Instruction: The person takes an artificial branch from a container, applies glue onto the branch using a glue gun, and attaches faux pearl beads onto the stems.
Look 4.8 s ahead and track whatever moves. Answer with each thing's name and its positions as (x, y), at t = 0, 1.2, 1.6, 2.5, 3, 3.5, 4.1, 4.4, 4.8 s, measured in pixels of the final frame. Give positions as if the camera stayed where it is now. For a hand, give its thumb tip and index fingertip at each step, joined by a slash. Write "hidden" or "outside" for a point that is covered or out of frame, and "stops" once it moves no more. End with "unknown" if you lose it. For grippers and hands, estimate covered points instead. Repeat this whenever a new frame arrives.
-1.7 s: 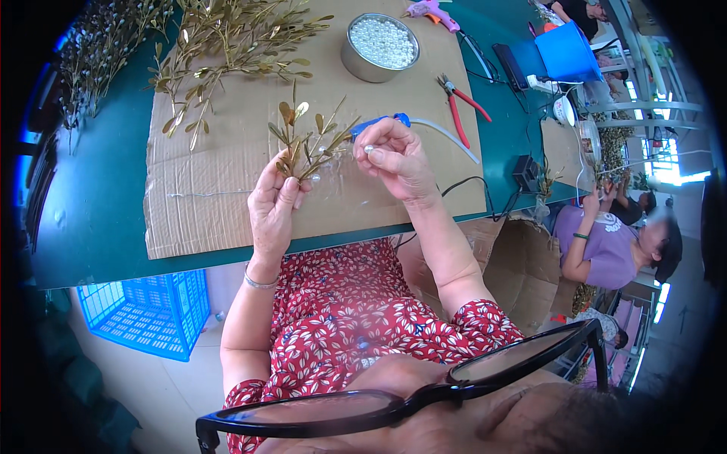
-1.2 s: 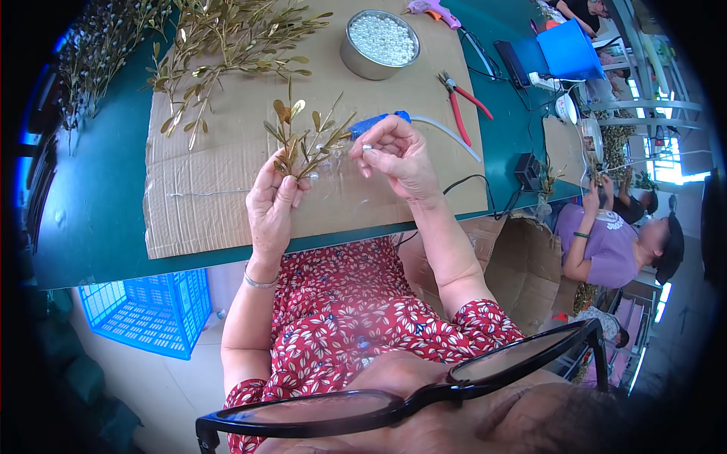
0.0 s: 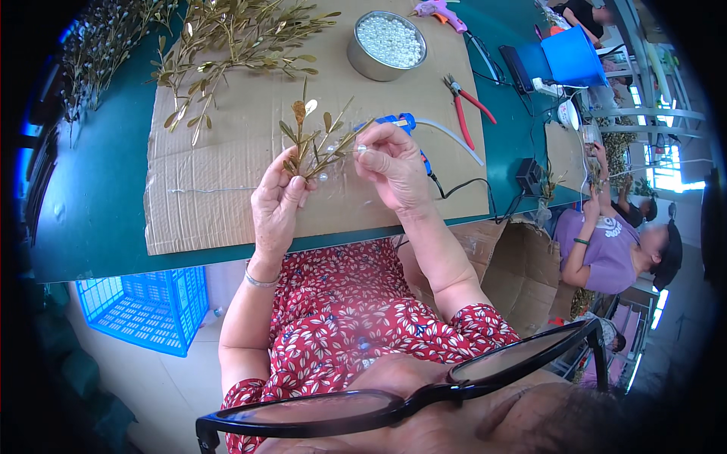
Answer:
gold artificial leaf branch: (310, 145) (299, 141) (304, 142) (287, 127) (275, 127) (284, 132) (291, 133) (294, 134) (303, 137)
blue hot glue gun: (394, 121) (394, 121) (394, 121) (385, 127) (433, 143) (392, 177) (389, 175) (391, 174) (396, 170)
white faux pearl bead: (361, 149) (334, 138) (341, 144) (282, 133) (255, 135) (276, 142) (283, 141) (287, 142) (295, 145)
left hand: (300, 178)/(294, 149) (296, 176)/(286, 153) (297, 178)/(287, 156) (281, 169)/(282, 154) (272, 165)/(289, 145) (284, 170)/(291, 151) (288, 170)/(293, 150) stops
right hand: (360, 159)/(366, 142) (378, 157)/(382, 137) (347, 155)/(352, 139) (401, 146)/(406, 140) (421, 183)/(412, 159) (382, 213)/(379, 187) (381, 206)/(379, 196) (383, 206)/(381, 196) (391, 203)/(385, 189)

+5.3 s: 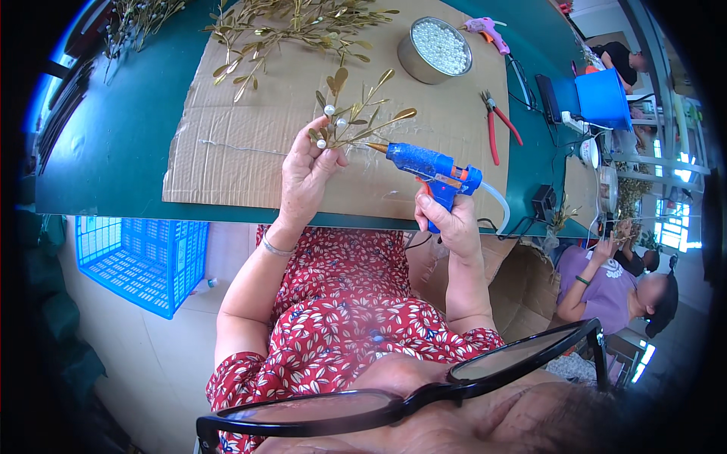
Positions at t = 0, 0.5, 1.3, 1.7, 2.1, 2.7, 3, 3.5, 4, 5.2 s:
gold artificial leaf branch: (350, 118) (350, 117) (346, 115) (317, 106) (317, 104) (321, 106) (323, 107) (332, 109) (345, 118) (351, 124)
blue hot glue gun: (434, 168) (435, 172) (429, 169) (463, 136) (446, 122) (433, 128) stops
white faux pearl bead: (341, 123) (341, 122) (337, 122) (308, 110) (305, 110) (308, 111) (311, 113) (322, 116) (334, 124) (344, 131)
white faux pearl bead: hidden hidden hidden hidden hidden hidden hidden (400, 141) (371, 144) (372, 147)
left hand: (332, 148)/(327, 119) (332, 147)/(327, 119) (330, 146)/(326, 118) (318, 141)/(320, 119) (314, 140)/(319, 118) (317, 141)/(321, 119) (319, 143)/(323, 122) (323, 144)/(323, 121) (330, 151)/(324, 123) (335, 153)/(325, 123)
right hand: (421, 197)/(416, 183) (421, 201)/(420, 190) (417, 199)/(413, 192) (470, 164)/(451, 154) (457, 136)/(447, 136) (440, 50)/(444, 45) (436, 51)/(440, 47) (405, 148)/(401, 133) (372, 152)/(374, 133) (370, 155)/(373, 140)

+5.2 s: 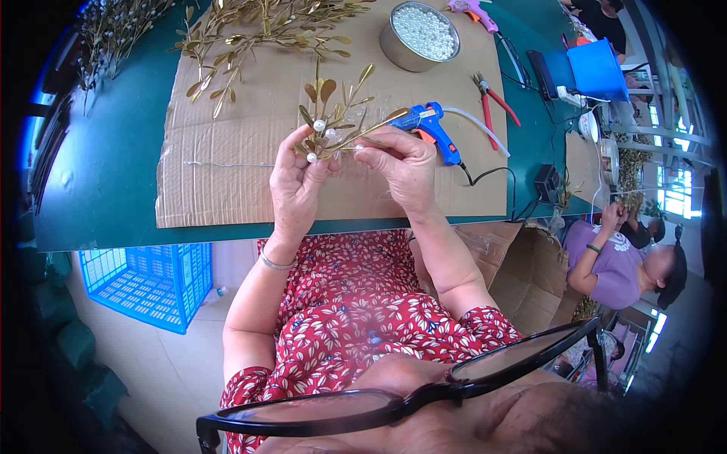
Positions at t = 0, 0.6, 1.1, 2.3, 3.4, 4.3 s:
gold artificial leaf branch: (335, 125) (333, 115) (303, 111) (331, 121) (341, 125) (348, 127)
blue hot glue gun: (421, 118) (421, 118) (415, 116) (452, 163) (453, 162) (461, 162)
white faux pearl bead: (329, 133) (320, 122) (282, 110) (313, 126) (325, 130) (332, 131)
white faux pearl bead: (359, 148) (348, 142) hidden (329, 156) (340, 161) (348, 162)
left hand: (322, 158)/(308, 127) (318, 153)/(312, 126) (295, 147)/(306, 129) (313, 153)/(314, 137) (324, 156)/(321, 142) (326, 158)/(324, 144)
right hand: (358, 157)/(360, 141) (353, 155)/(356, 138) (437, 142)/(442, 134) (445, 203)/(435, 182) (447, 195)/(439, 182) (455, 193)/(447, 175)

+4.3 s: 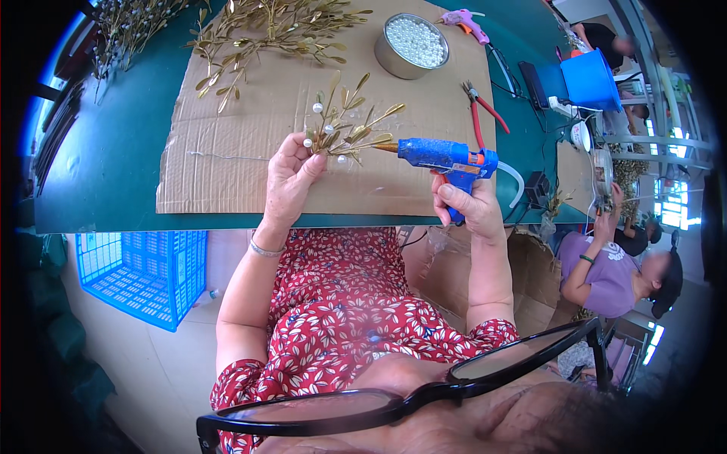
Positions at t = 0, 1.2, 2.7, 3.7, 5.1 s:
gold artificial leaf branch: (343, 126) (302, 104) (316, 114) (339, 124) (342, 122)
blue hot glue gun: (448, 158) (409, 125) (409, 118) stops
white faux pearl bead: (328, 129) (279, 110) (297, 120) (323, 127) (328, 127)
white faux pearl bead: (342, 159) (291, 134) (311, 148) (339, 156) (347, 155)
white faux pearl bead: hidden hidden (421, 86) (375, 138) (372, 139)
left hand: (321, 154)/(320, 141) (291, 141)/(297, 126) (303, 149)/(304, 134) (318, 152)/(317, 137) (321, 153)/(317, 138)
right hand: (442, 186)/(435, 170) (426, 140)/(424, 133) (421, 90)/(420, 83) (374, 146)/(379, 128) (374, 144)/(378, 127)

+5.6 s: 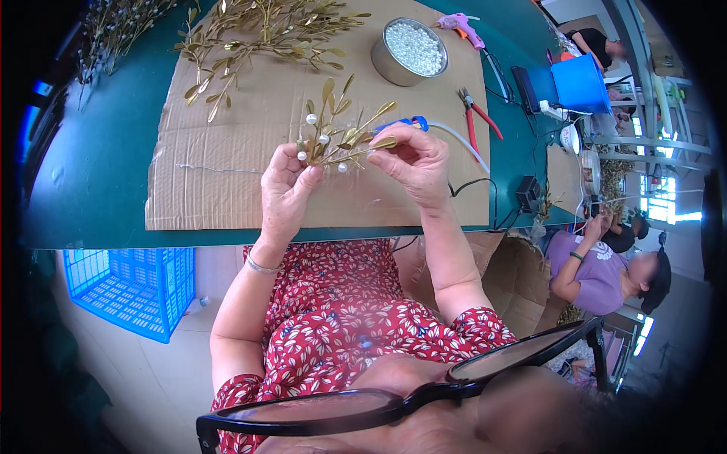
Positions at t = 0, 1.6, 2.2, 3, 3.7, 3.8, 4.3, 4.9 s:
gold artificial leaf branch: (338, 133) (328, 129) (312, 125) (288, 117) (299, 113) (303, 116) (305, 118) (310, 112)
blue hot glue gun: (407, 123) (407, 123) (407, 123) (404, 133) (426, 122) (450, 139) (401, 184) (397, 190)
white faux pearl bead: (370, 152) (340, 120) (336, 122) hidden hidden hidden hidden hidden
left hand: (318, 164)/(314, 149) (309, 163)/(295, 139) (295, 157)/(292, 143) (277, 149)/(297, 150) (290, 147)/(309, 151) (291, 145)/(310, 146) (289, 149)/(303, 139) (298, 146)/(306, 135)
right hand: (372, 160)/(376, 145) (320, 165)/(320, 159) (468, 158)/(460, 173) (414, 151)/(429, 139) (420, 154)/(427, 148) (426, 168)/(432, 155) (391, 215)/(387, 185) (388, 219)/(386, 192)

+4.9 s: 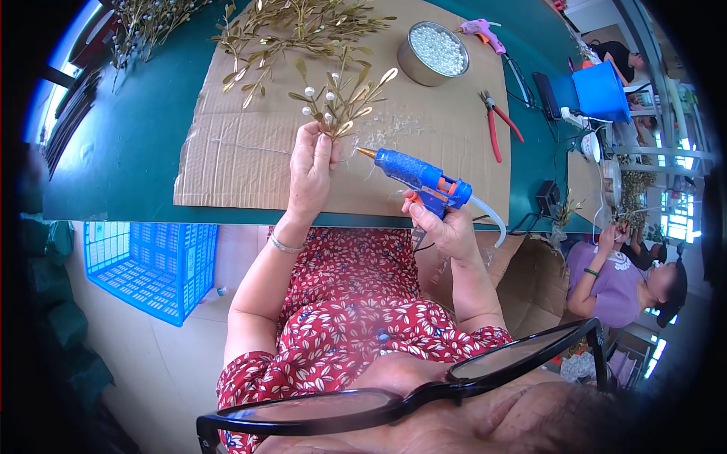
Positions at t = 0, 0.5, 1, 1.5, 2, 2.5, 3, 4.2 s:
gold artificial leaf branch: (341, 104) (353, 114) (359, 119) (363, 120) (364, 120) (363, 120) (362, 120) (314, 102)
blue hot glue gun: (421, 178) (422, 163) (423, 164) (424, 164) (425, 164) (425, 164) (425, 165) (456, 128)
left hand: (328, 136)/(336, 127) (332, 138)/(340, 132) (338, 144)/(338, 130) (339, 144)/(340, 128) (340, 145)/(339, 127) (340, 144)/(340, 128) (339, 144)/(339, 127) (308, 134)/(320, 130)
right hand: (412, 210)/(411, 184) (416, 196)/(412, 178) (419, 195)/(415, 182) stops

